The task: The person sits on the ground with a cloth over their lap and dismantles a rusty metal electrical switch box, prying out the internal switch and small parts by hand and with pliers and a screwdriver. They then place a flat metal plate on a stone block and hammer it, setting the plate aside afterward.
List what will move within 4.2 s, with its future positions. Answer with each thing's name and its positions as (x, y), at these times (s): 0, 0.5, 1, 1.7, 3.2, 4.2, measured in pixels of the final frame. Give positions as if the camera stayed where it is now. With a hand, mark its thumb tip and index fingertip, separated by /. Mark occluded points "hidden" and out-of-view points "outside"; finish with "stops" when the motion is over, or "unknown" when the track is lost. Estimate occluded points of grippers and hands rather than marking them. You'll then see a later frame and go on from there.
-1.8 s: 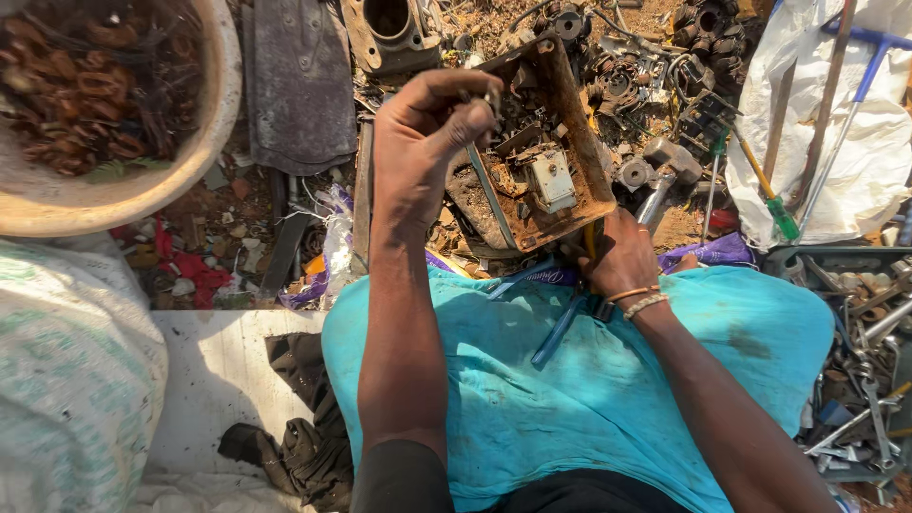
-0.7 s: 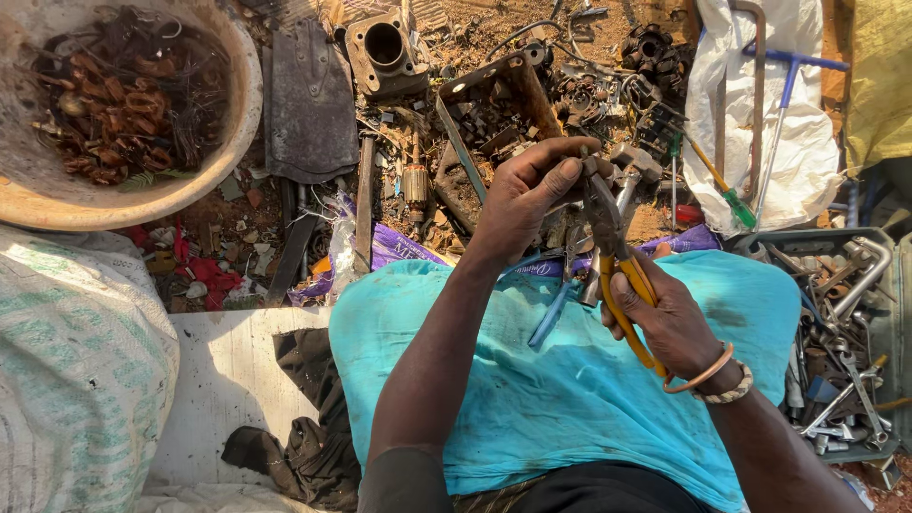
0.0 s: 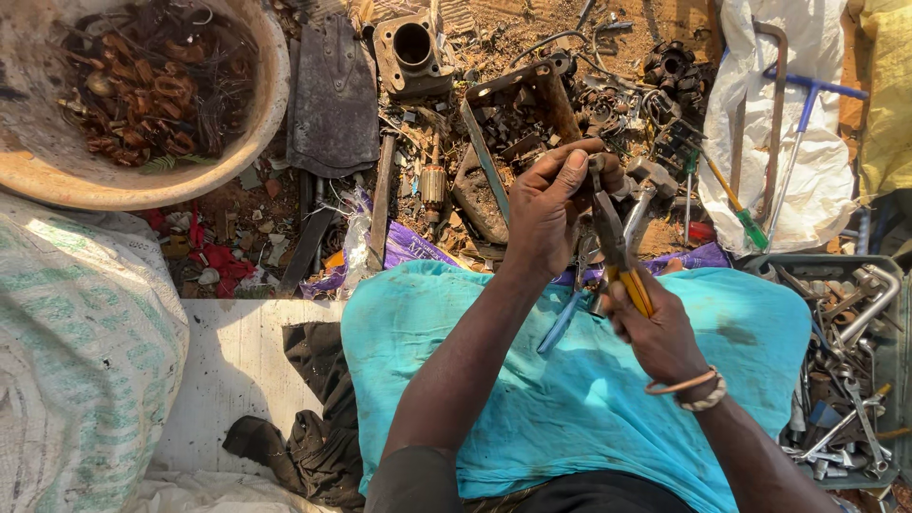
yellow-handled pliers: (617, 259) (618, 285) (610, 312) (718, 236) (686, 215) (678, 210)
left hand: (583, 161)/(601, 148) (529, 141)/(539, 153) (461, 135)/(464, 127) unknown
right hand: (609, 283)/(598, 266) (613, 297)/(602, 305) (613, 324)/(595, 300) (712, 232)/(701, 226) (680, 202)/(675, 202) (678, 202)/(686, 188)

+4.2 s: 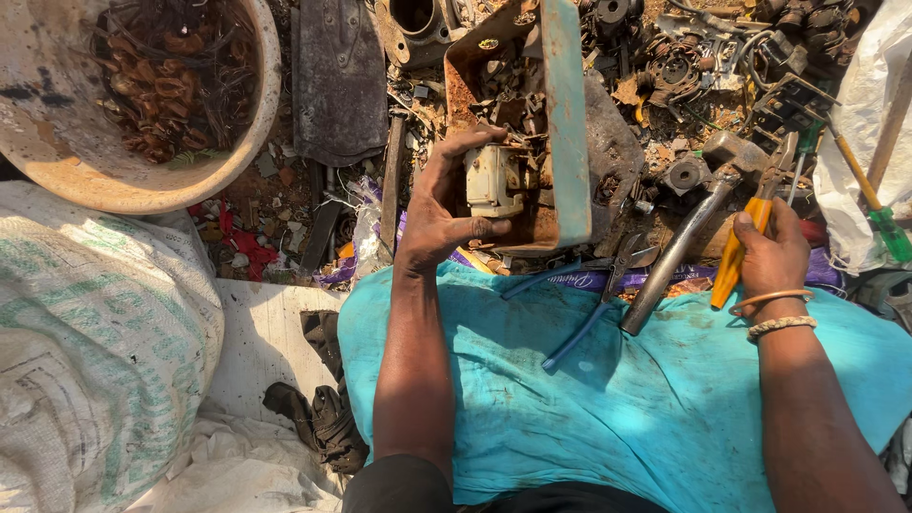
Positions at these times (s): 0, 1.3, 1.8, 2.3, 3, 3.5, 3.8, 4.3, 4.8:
rusty metal switch box: (519, 135) (582, 246) (604, 318) hidden hidden hidden hidden hidden hidden
yellow-handled pliers: (754, 217) (729, 208) stops
blue-handled cutting pliers: (598, 306) (598, 306) (598, 306) (598, 306) (598, 306) (598, 306) (584, 319) (593, 295) (589, 289)
left hand: (509, 234)/(486, 138) (447, 233)/(459, 169) (398, 156)/(408, 130) (402, 127)/(409, 93) (451, 203)/(454, 209) (537, 292)/(533, 291) (558, 301)/(552, 305) (584, 279)/(586, 276) (531, 154)/(524, 148)
right hand: (745, 216)/(764, 195) (609, 347)/(621, 272) (678, 391)/(646, 320) unknown

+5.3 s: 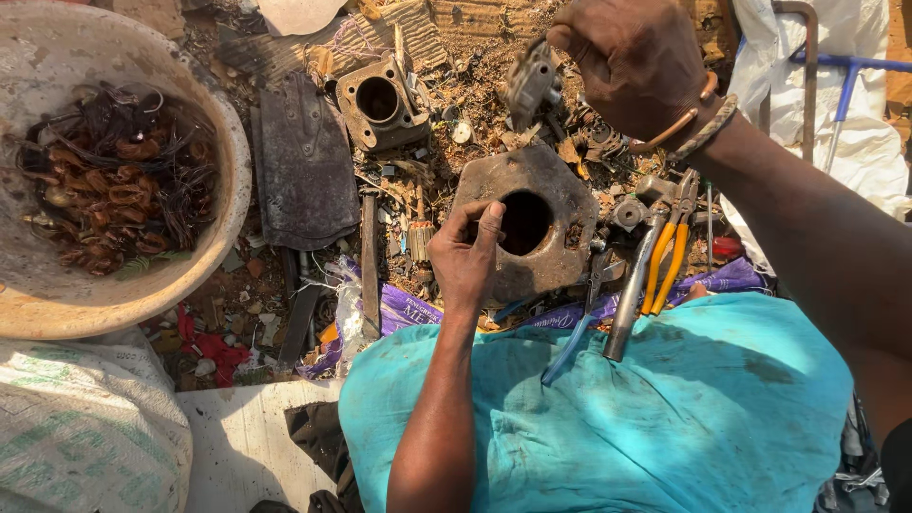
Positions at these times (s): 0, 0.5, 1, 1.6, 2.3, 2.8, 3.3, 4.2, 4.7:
flat metal plate with bracket and blue stripes: (306, 164) (306, 164) (306, 164) (310, 139) (374, 120) (567, 226) (595, 281) (669, 293) (687, 284)
small metal component with black cable: (533, 83) (457, 149) (465, 149) (472, 157) stops
left hand: (498, 209)/(498, 206) (445, 190)/(457, 192) (436, 207)/(423, 184) (348, 195)/(318, 210) (374, 195)/(372, 186) (605, 315)/(617, 289) (582, 243)/(626, 262) (828, 275)/(773, 257) outside/(855, 220)
right hand: (572, 34)/(581, 39) (488, 289)/(472, 269) (500, 327)/(495, 310) (548, 374)/(542, 359) (591, 346)/(581, 329) (665, 260)/(644, 227) (648, 287)/(634, 250) (729, 250)/(680, 231) (769, 265)/(720, 238)

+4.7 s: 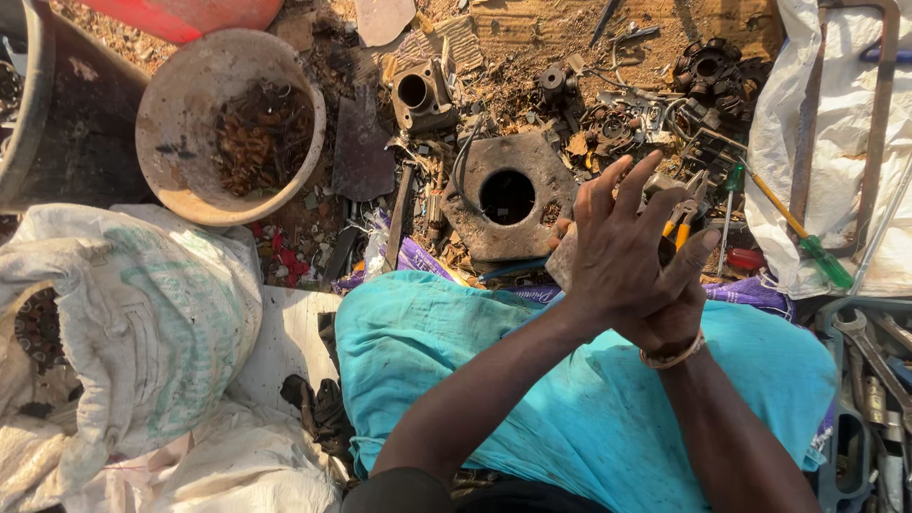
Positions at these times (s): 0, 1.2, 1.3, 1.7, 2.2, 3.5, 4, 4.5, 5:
flat metal plate with bracket and blue stripes: (587, 256) (573, 303) (550, 261) (545, 229) (610, 263) (481, 289) (423, 218) (399, 184) (392, 185)
left hand: (728, 249)/(685, 194) (520, 231)/(543, 239) (489, 216)/(506, 218) (511, 209)/(501, 194) (585, 283)/(608, 245) (428, 266)/(427, 255) (380, 215)/(384, 212) (360, 195)/(367, 189) (358, 193)/(367, 186)
right hand: (656, 246)/(626, 219) (630, 367)/(598, 327) (610, 312)/(604, 290) (587, 265)/(589, 241) (615, 288)/(598, 253) (543, 323)/(535, 301) (526, 258)/(538, 215) (531, 216)/(532, 205) (552, 200)/(558, 190)

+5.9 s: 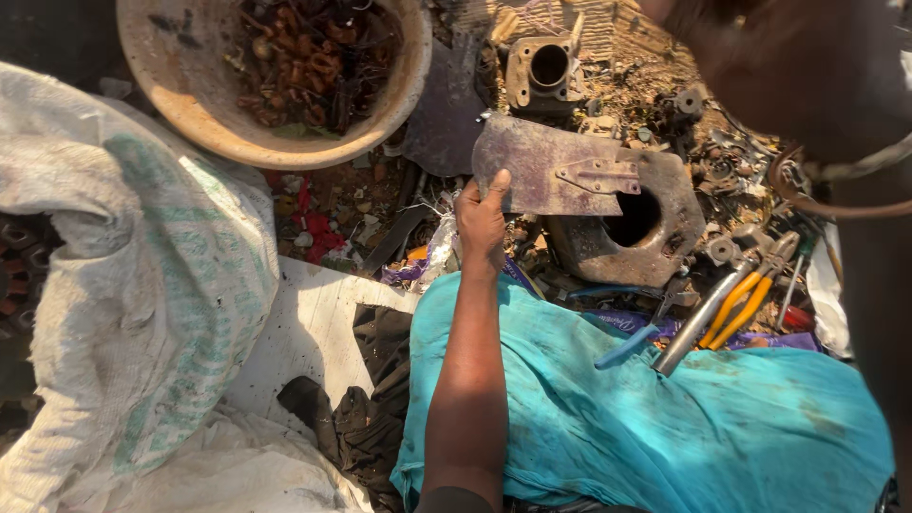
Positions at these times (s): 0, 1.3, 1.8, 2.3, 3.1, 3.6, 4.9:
steel-handled hammer: (705, 311) (736, 311) (736, 304) (749, 304) outside (736, 226) (693, 248)
flat metal plate with bracket and blue stripes: (553, 168) (580, 176) (650, 216) (556, 153) (569, 176) stops
left hand: (505, 174)/(508, 170) (534, 189)/(533, 176) (617, 185)/(615, 190) (501, 168)/(509, 173) (527, 182)/(507, 176) (529, 182)/(510, 173) (530, 180)/(514, 176)
right hand: (701, 80)/(693, 63) (699, 301)/(702, 300) (693, 300)/(700, 299) (711, 298)/(714, 298) outside (703, 282)/(722, 278) (675, 305)/(691, 297)

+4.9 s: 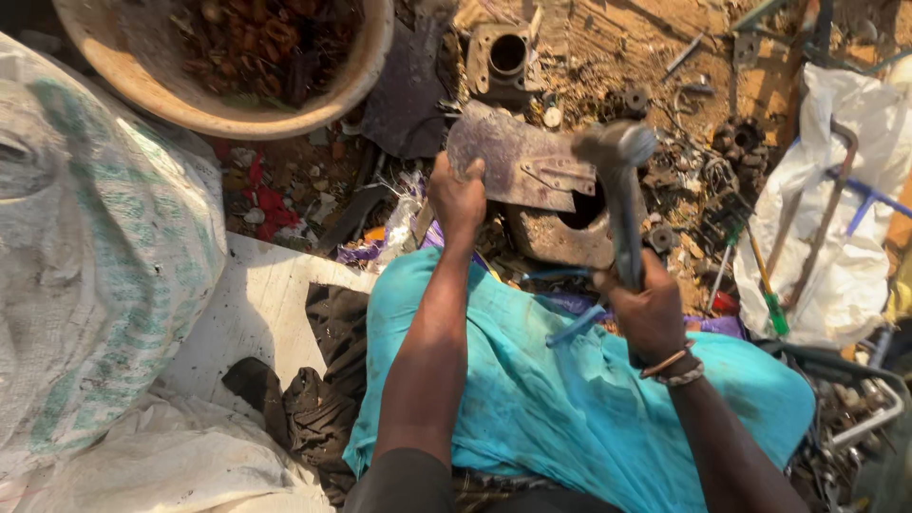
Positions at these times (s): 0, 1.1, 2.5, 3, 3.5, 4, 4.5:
steel-handled hammer: (626, 228) (682, 185) (679, 209) (830, 261) (611, 277) (876, 300) (727, 206)
flat metal plate with bracket and blue stripes: (520, 161) (522, 150) (522, 140) (528, 142) (527, 146) (566, 163) (566, 151)
left hand: (481, 162)/(466, 158) (484, 157)/(464, 158) (489, 150)/(452, 141) (490, 155)/(464, 144) (488, 155)/(465, 148) (521, 171)/(501, 170) (524, 162)/(505, 169)
right hand: (611, 284)/(625, 276) (650, 236)/(656, 232) (629, 251)/(625, 253) (891, 280)/(782, 246) (622, 310)/(611, 342) outside/(865, 288) (718, 252)/(691, 274)

